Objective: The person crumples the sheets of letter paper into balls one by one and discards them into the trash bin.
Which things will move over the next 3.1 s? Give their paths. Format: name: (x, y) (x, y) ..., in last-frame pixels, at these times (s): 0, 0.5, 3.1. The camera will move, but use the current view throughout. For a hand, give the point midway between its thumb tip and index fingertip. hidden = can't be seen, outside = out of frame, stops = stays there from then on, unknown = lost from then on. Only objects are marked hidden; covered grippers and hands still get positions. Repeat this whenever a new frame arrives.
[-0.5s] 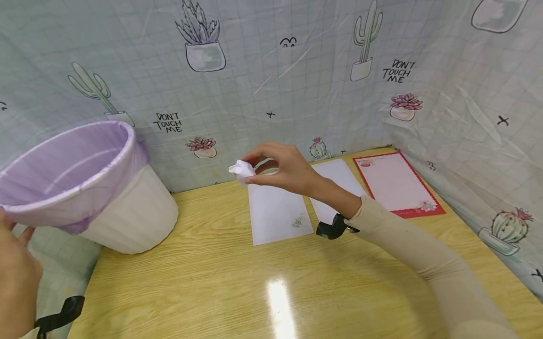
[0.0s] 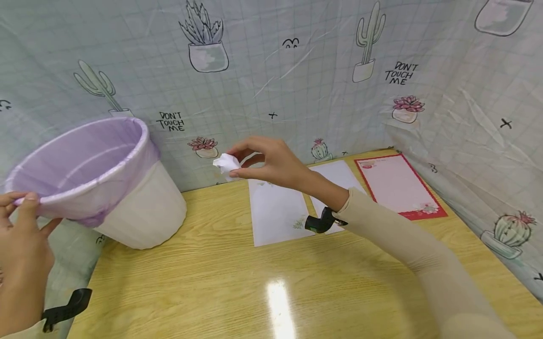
crumpled white paper ball: (227, 165) (202, 150) hidden
right hand: (228, 167) (202, 152) unknown

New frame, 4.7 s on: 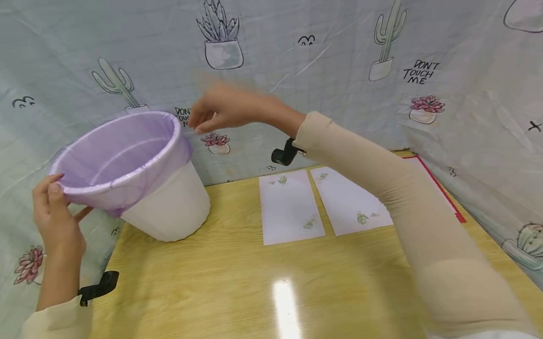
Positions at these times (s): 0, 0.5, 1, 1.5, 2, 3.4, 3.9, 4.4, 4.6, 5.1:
pale pink letter paper with green motifs: (290, 206) (290, 206) (290, 206) (290, 206) (290, 206) (281, 209) (277, 213) (276, 208) (277, 203) (278, 197)

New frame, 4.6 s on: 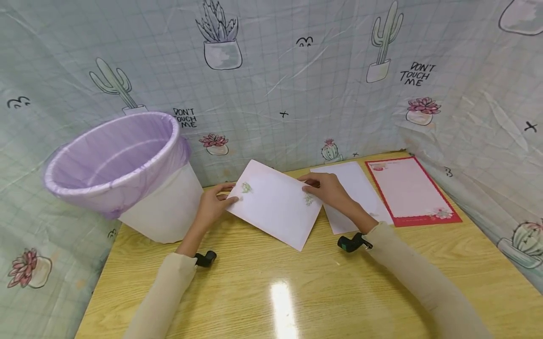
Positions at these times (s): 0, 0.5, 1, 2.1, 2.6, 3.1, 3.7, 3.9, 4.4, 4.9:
pale pink letter paper with green motifs: (276, 203) (276, 198) (279, 195) (275, 192) (286, 199) (290, 191) (288, 178) (289, 179) (283, 172) (275, 175)
left hand: (235, 192) (232, 187) (239, 186) (231, 187) (268, 193) (268, 183) (263, 176) (266, 177) (260, 176) (257, 174)
right hand: (299, 185) (304, 178) (300, 175) (309, 172) (295, 173) (302, 168) (303, 149) (297, 156) (293, 164) (286, 169)

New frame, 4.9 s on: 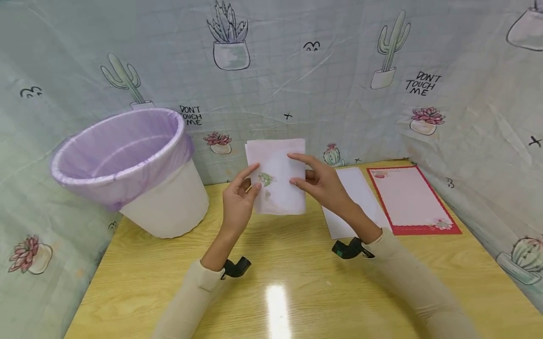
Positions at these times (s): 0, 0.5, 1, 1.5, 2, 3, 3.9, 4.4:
pale pink letter paper with green motifs: (277, 176) (272, 172) (274, 169) (276, 170) (280, 177) (272, 190) (276, 201) (270, 189)
left hand: (259, 174) (253, 172) (256, 174) (261, 176) (273, 183) (272, 186) (280, 196) (271, 185)
right hand: (288, 170) (289, 173) (292, 170) (299, 167) (295, 176) (282, 199) (283, 206) (283, 200)

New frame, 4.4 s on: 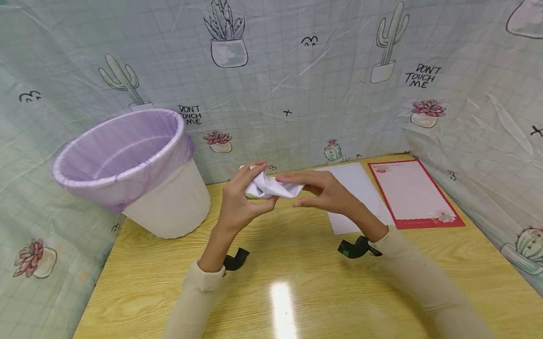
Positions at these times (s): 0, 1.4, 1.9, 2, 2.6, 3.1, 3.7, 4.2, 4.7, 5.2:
pale pink letter paper with green motifs: (271, 186) (264, 178) (262, 181) (263, 179) (269, 184) (268, 174) (275, 172) (274, 175) (267, 183) (272, 181)
left hand: (272, 182) (262, 174) (243, 162) (243, 165) (265, 172) (263, 166) (265, 177) (268, 172) (262, 174) (269, 181)
right hand: (284, 197) (266, 176) (272, 168) (274, 166) (270, 171) (270, 175) (279, 166) (277, 173) (271, 185) (278, 181)

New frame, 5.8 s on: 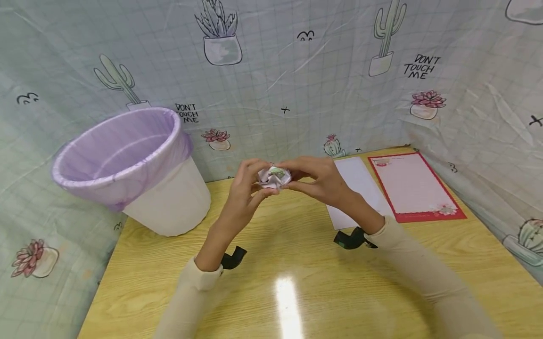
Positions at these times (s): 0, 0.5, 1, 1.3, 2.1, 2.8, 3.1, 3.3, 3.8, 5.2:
pale pink letter paper with green motifs: (274, 177) (270, 176) (266, 173) (271, 174) (281, 187) (270, 174) (275, 171) (267, 172) stops
left hand: (271, 178) (267, 176) (262, 173) (267, 179) (281, 185) (273, 173) (275, 171) (274, 170) (270, 167) (267, 168)
right hand: (281, 178) (277, 178) (266, 176) (271, 176) (277, 188) (268, 173) (270, 171) (268, 172) (265, 175) (257, 176)

